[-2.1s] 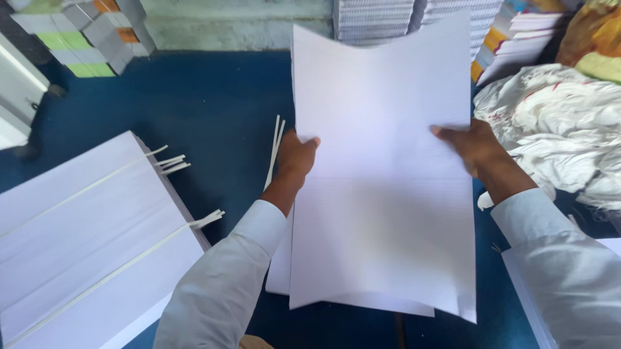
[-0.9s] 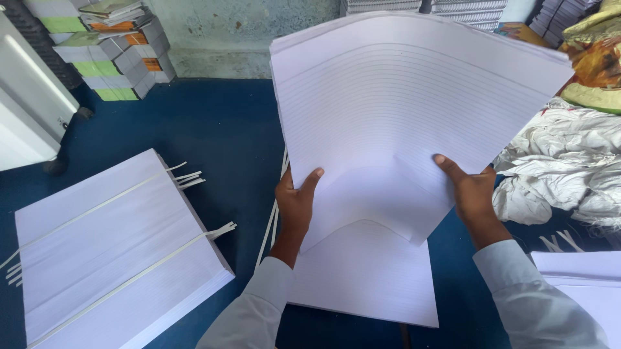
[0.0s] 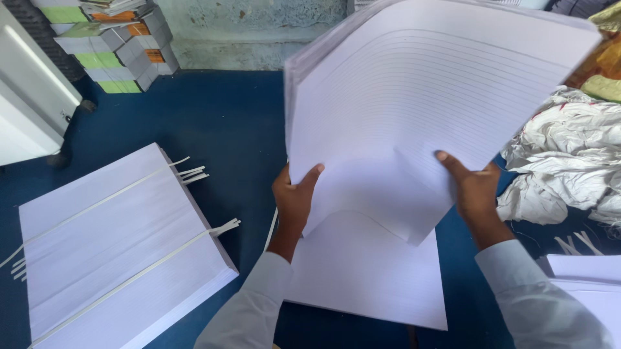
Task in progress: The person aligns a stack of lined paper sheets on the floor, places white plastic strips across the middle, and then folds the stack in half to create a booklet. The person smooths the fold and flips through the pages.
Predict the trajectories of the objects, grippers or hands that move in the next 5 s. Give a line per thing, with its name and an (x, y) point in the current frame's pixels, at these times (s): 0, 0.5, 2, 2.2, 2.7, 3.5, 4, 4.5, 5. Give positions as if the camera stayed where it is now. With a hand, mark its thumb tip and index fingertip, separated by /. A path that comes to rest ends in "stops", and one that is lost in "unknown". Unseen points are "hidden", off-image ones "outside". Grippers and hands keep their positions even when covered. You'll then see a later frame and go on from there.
bundle of lined paper sheets: (388, 141) (387, 138) (369, 220) (366, 223) (360, 228) (363, 228) (332, 223) (207, 191) (97, 232)
left hand: (322, 167)/(315, 157) (320, 162)/(311, 159) (314, 194)/(305, 204) (305, 202)/(303, 211) (295, 233)/(295, 240) (297, 226)/(298, 228) (255, 214)/(255, 224) (107, 206)/(116, 205) outside
right hand: (438, 153)/(454, 142) (436, 154)/(453, 144) (405, 190)/(421, 198) (413, 191)/(423, 206) (424, 233)/(427, 241) (424, 226)/(426, 225) (396, 202)/(405, 194) (278, 159)/(289, 145) (159, 183)/(166, 173)

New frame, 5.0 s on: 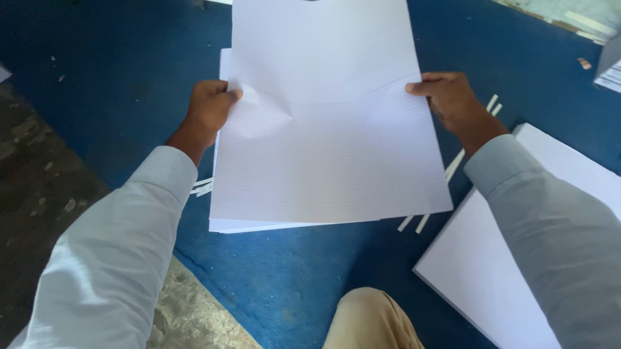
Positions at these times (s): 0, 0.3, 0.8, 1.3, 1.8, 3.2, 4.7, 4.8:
bundle of lined paper sheets: (328, 105) (306, 107) (303, 107) (307, 99) (308, 101) (311, 104) stops
left hand: (239, 92)/(241, 95) (228, 102)/(229, 102) (234, 105)/(232, 107) (236, 104)/(230, 109) (238, 108)/(234, 115) (242, 115)/(238, 116) (249, 100)/(241, 114) (248, 101)/(241, 115)
right hand: (408, 87)/(412, 78) (376, 93)/(378, 86) (368, 94)/(366, 89) (371, 94)/(373, 94) (372, 97)/(376, 97) (372, 101)/(378, 100) (381, 63)/(382, 103) (365, 77)/(372, 77)

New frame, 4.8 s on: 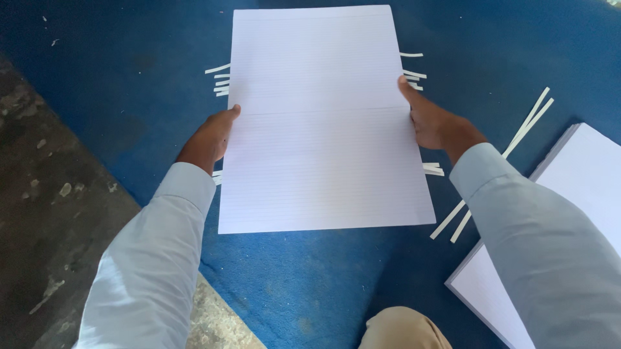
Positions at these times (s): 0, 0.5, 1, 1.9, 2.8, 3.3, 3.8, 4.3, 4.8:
bundle of lined paper sheets: (319, 111) (313, 117) (313, 117) (319, 139) (319, 137) (338, 146) stops
white plastic strip: (505, 157) (505, 157) (505, 157) (505, 157) (505, 157) (505, 157) (505, 157) (504, 180) (511, 182)
left hand: (238, 106)/(228, 120) (219, 107)/(226, 126) (191, 175)/(196, 191) (232, 198)/(236, 200) (205, 238)/(239, 207) (233, 218)/(216, 203) (358, 219)/(347, 202) (386, 217)/(378, 206) (421, 220)/(418, 214)
right hand: (394, 92)/(397, 85) (449, 80)/(429, 121) (466, 152)/(464, 167) (426, 193)/(411, 197) (455, 213)/(417, 216) (469, 235)/(469, 243) (458, 244)/(465, 254) (468, 239)/(472, 245) (474, 235)/(474, 245)

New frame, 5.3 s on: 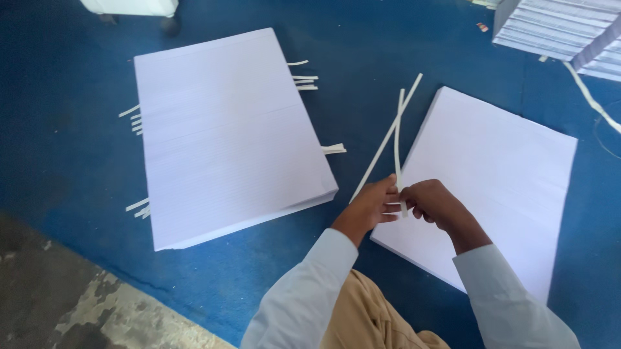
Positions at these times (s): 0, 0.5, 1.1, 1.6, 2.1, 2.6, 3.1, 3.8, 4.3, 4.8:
white plastic strip: (397, 148) (443, 196) (427, 179) (258, 170) (223, 190) (221, 188) (224, 186) (228, 183) (230, 180) (227, 185)
left hand: (394, 175)/(399, 189) (416, 154)/(415, 157) (390, 153)/(387, 155) (182, 170)/(185, 171) (143, 215)/(142, 220) (144, 213)/(142, 231) (179, 201)/(164, 206) (184, 202)/(161, 209) (181, 201)/(153, 206) (178, 203)/(139, 211)
right hand: (404, 193)/(407, 206) (467, 237)/(468, 247) (549, 218)/(547, 224) (393, 143)/(400, 147) (325, 146)/(334, 150) (326, 138)/(343, 137) (315, 149)/(323, 150) (307, 152)/(325, 157) (309, 149)/(322, 152) (314, 138)/(326, 150)

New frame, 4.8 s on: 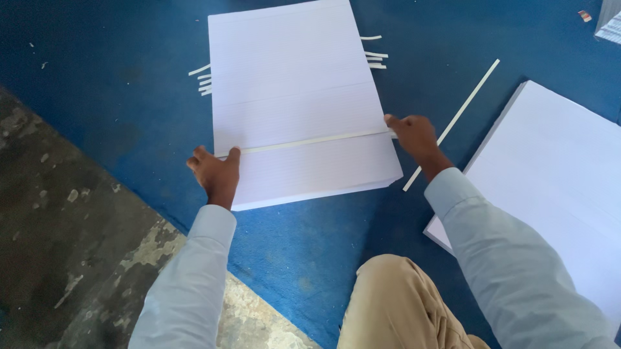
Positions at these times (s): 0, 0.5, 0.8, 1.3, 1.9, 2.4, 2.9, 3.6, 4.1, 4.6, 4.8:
white plastic strip: (299, 143) (318, 126) stops
white plastic strip: (452, 124) (452, 124) (452, 124) (473, 125) (467, 82) (378, 52) (303, 50) (299, 42) (298, 39) (306, 40) (305, 39)
left hand: (237, 151)/(198, 149) (248, 125)/(231, 116) (319, 101)/(311, 89) (395, 108)/(393, 100) (476, 68)/(481, 73) (363, 40)/(365, 39) (271, 52)/(274, 53) (262, 46)/(264, 47) (263, 39)/(263, 50) (261, 56)/(245, 58) (264, 58)/(247, 63)
right hand: (387, 117)/(395, 133) (434, 154)/(442, 169) (436, 170)/(441, 179) (454, 156)/(455, 162) (486, 138)/(488, 140) (502, 116)/(503, 116) (409, 54)/(416, 36) (358, 74)/(379, 44) (352, 71)/(376, 41) stops

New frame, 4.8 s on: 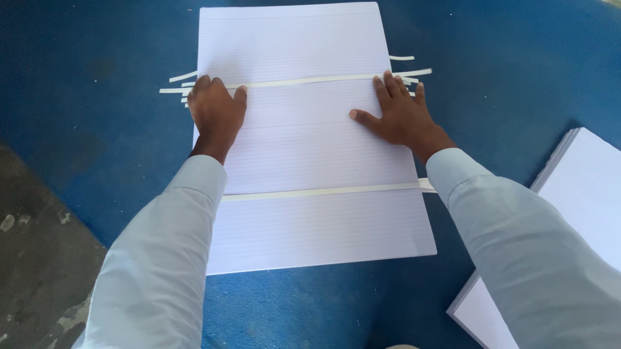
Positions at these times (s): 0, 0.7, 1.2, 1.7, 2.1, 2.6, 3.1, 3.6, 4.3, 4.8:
white plastic strip: (296, 81) (303, 79) (301, 72) (306, 72) (312, 71) stops
left hand: (242, 92)/(222, 97) (240, 93)/(208, 80) (241, 95)/(210, 78) (243, 95)/(213, 78) (248, 94)/(201, 70) (250, 95)/(205, 68) (225, 100)/(218, 114) (446, 159)/(448, 143) outside outside
right hand: (352, 114)/(378, 77) (357, 120)/(381, 81) (356, 125)/(386, 70) (367, 123)/(392, 71) (371, 119)/(399, 61) (372, 121)/(420, 61) (447, 123)/(466, 105) (591, 312)/(601, 302) outside outside

